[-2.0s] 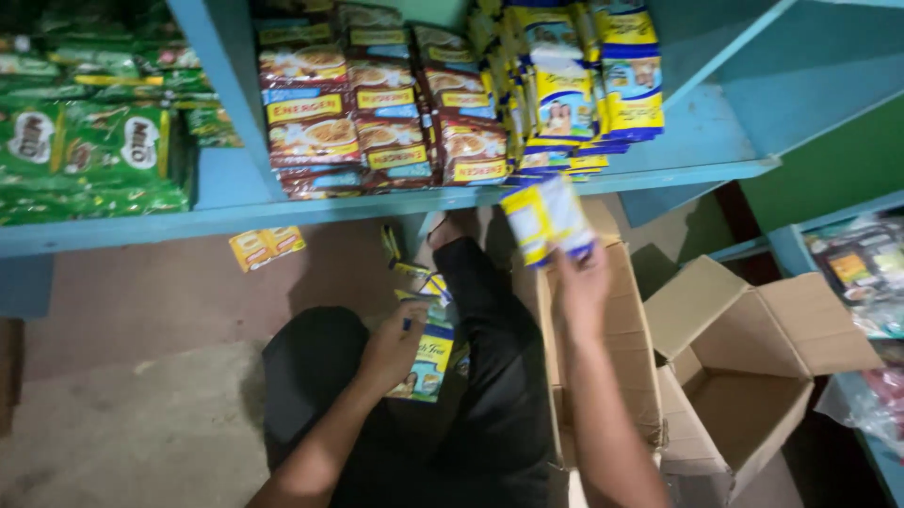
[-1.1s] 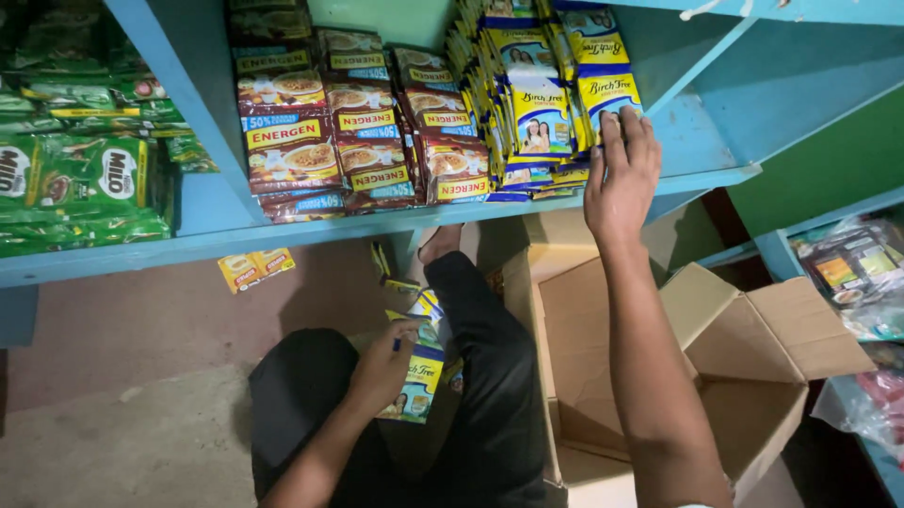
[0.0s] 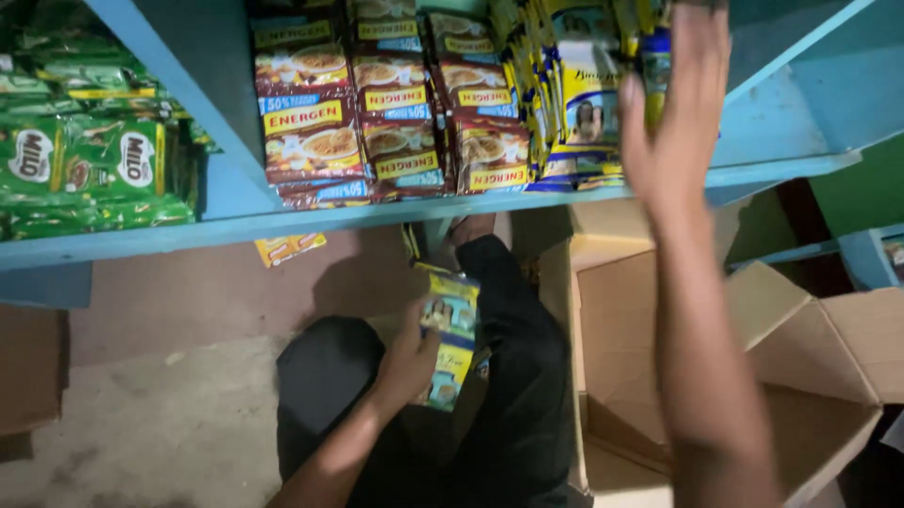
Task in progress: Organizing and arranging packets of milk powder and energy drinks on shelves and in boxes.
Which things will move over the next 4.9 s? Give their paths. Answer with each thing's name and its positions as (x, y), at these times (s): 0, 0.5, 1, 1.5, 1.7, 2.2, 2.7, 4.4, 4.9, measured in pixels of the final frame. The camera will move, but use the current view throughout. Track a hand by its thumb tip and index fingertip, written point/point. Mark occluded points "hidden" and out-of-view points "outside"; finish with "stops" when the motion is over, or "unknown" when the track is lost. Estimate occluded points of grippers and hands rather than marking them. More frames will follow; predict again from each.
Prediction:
folded yellow-blue Birch Tree milk packet: (665, 73) (679, 99) (679, 99) (679, 99) (679, 99) (679, 99) (679, 99) hidden hidden
strip of Birch Tree milk sachets: (449, 340) (442, 320) (414, 319) (412, 328) (413, 327) (412, 330) (551, 165) (682, 77) (684, 52)
left hand: (433, 332)/(431, 300) (424, 312)/(402, 265) (387, 290)/(376, 261) (379, 289)/(371, 264) (381, 289)/(372, 264) (380, 290)/(372, 266) (507, 89)/(502, 57) (692, 38)/(672, 4) unknown
right hand: (625, 95)/(676, 28) (442, 351)/(446, 324) (452, 391)/(442, 377) (451, 384)/(448, 371) (440, 406)/(438, 388) (435, 405)/(430, 379) (552, 296)/(577, 250) (610, 149)/(646, 101) (610, 143)/(645, 95)

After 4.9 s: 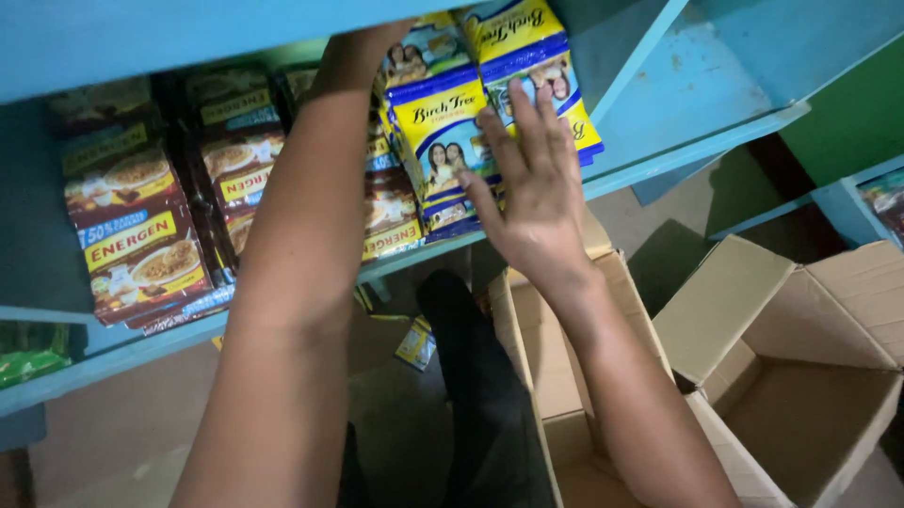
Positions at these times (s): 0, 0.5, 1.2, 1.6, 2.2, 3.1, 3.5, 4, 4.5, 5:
strip of Birch Tree milk sachets: (523, 54) (560, 119) stops
long strip of Birch Tree milk sachets: (415, 340) (415, 340) (419, 326) (417, 343) (415, 345) (410, 348) (410, 365) (361, 425) (371, 450) (378, 406)
right hand: (464, 176)/(489, 114) (526, 355)/(541, 316) (548, 425)/(549, 409) (541, 425)/(540, 415) (538, 410)/(532, 402) (535, 422)/(538, 407) (541, 429)/(543, 412) (474, 409)/(482, 368) (403, 428)/(389, 432) (358, 443)/(354, 407)

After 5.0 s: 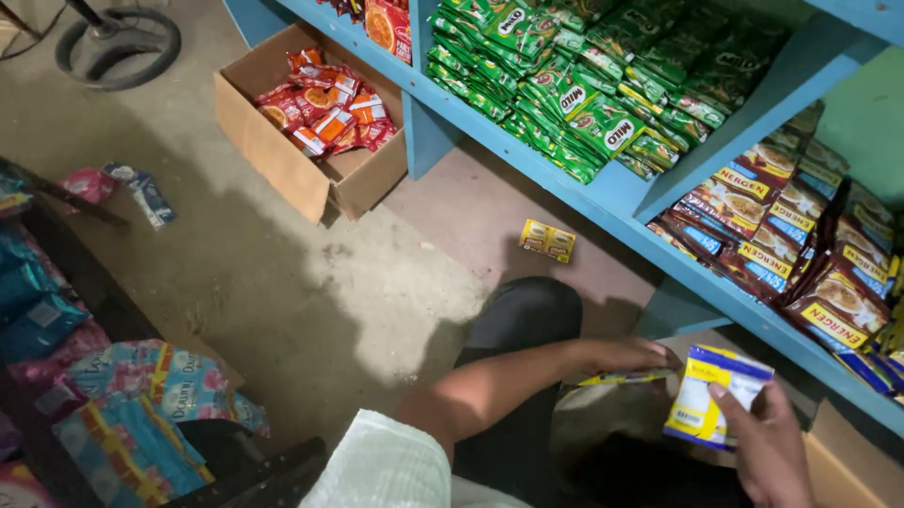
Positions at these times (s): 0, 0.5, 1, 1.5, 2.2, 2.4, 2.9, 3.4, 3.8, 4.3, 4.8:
long strip of Birch Tree milk sachets: (699, 388) (683, 375) (699, 375) (669, 335) (677, 342) (688, 344) (668, 320) (677, 305) (693, 301) (704, 306) (749, 308)
left hand: (669, 361)/(679, 371) (683, 350)/(695, 334) (696, 333)/(725, 308) (634, 260)/(639, 271) (706, 291)/(704, 286) (712, 315)/(715, 297) (691, 255)/(691, 247) (694, 243)/(700, 246) (698, 244)/(712, 249) (702, 263)/(714, 280) (634, 287)/(650, 305)
right hand: (716, 389)/(726, 371) (714, 357)/(713, 343) (737, 354)/(720, 344) (696, 323)/(696, 313) (709, 316)/(698, 308) (702, 328)/(696, 321) (677, 318)/(682, 305) (670, 311)/(672, 303) (684, 307)/(682, 305) (718, 299)/(704, 296) (778, 308)/(766, 297)

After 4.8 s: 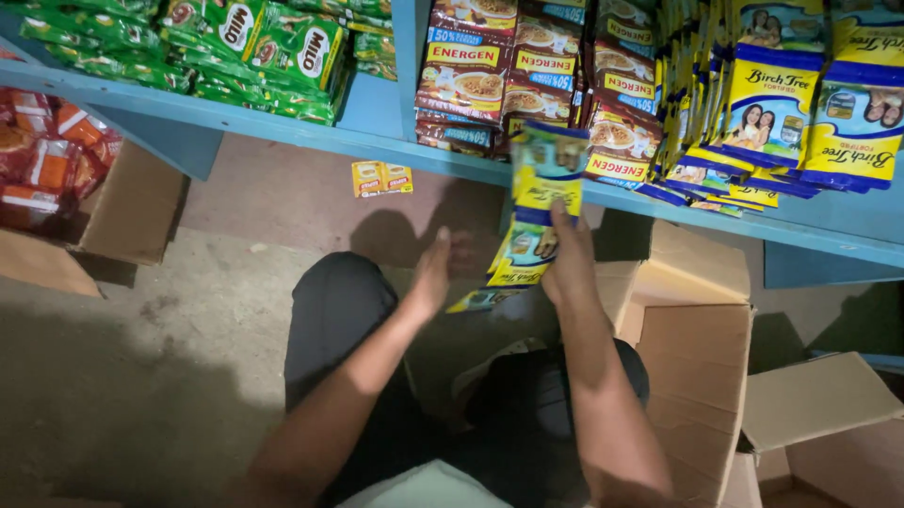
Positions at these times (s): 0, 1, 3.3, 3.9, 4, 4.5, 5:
long strip of Birch Tree milk sachets: (537, 214) (510, 220) (500, 239) (483, 276) (467, 277) (426, 271) (467, 274)
left hand: (442, 234)/(472, 239) (450, 235)/(463, 218) (445, 238)/(448, 237) (423, 221)/(434, 219) (426, 230)/(432, 225) (375, 206)/(380, 200) (442, 240)/(461, 235)
right hand: (558, 204)/(548, 194) (521, 215)/(518, 205) (515, 258)/(507, 237) (481, 265)/(490, 269) (466, 262)/(480, 271) (442, 302)/(437, 253) (473, 298)/(471, 251)

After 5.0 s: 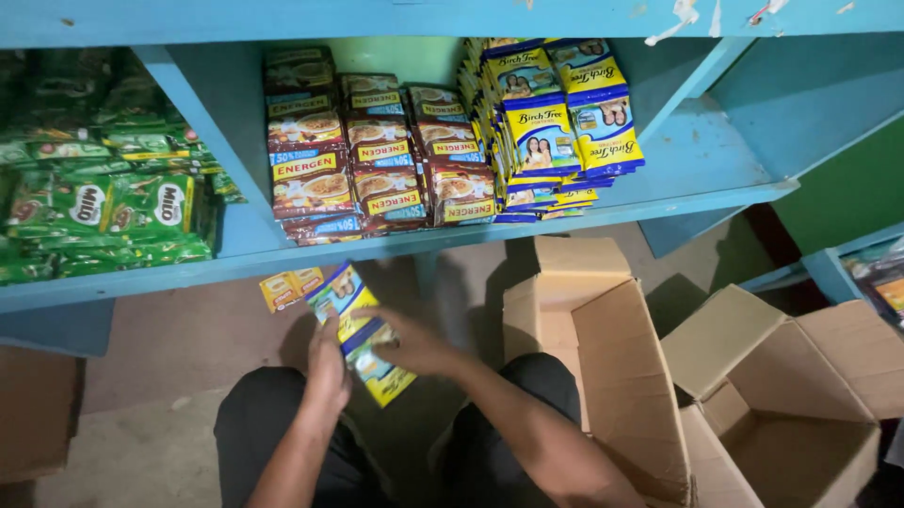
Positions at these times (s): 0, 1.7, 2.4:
long strip of Birch Tree milk sachets: (362, 333) (422, 319) hidden
left hand: (328, 312)/(347, 302) (385, 291)/(378, 269) (542, 47)/(536, 29)

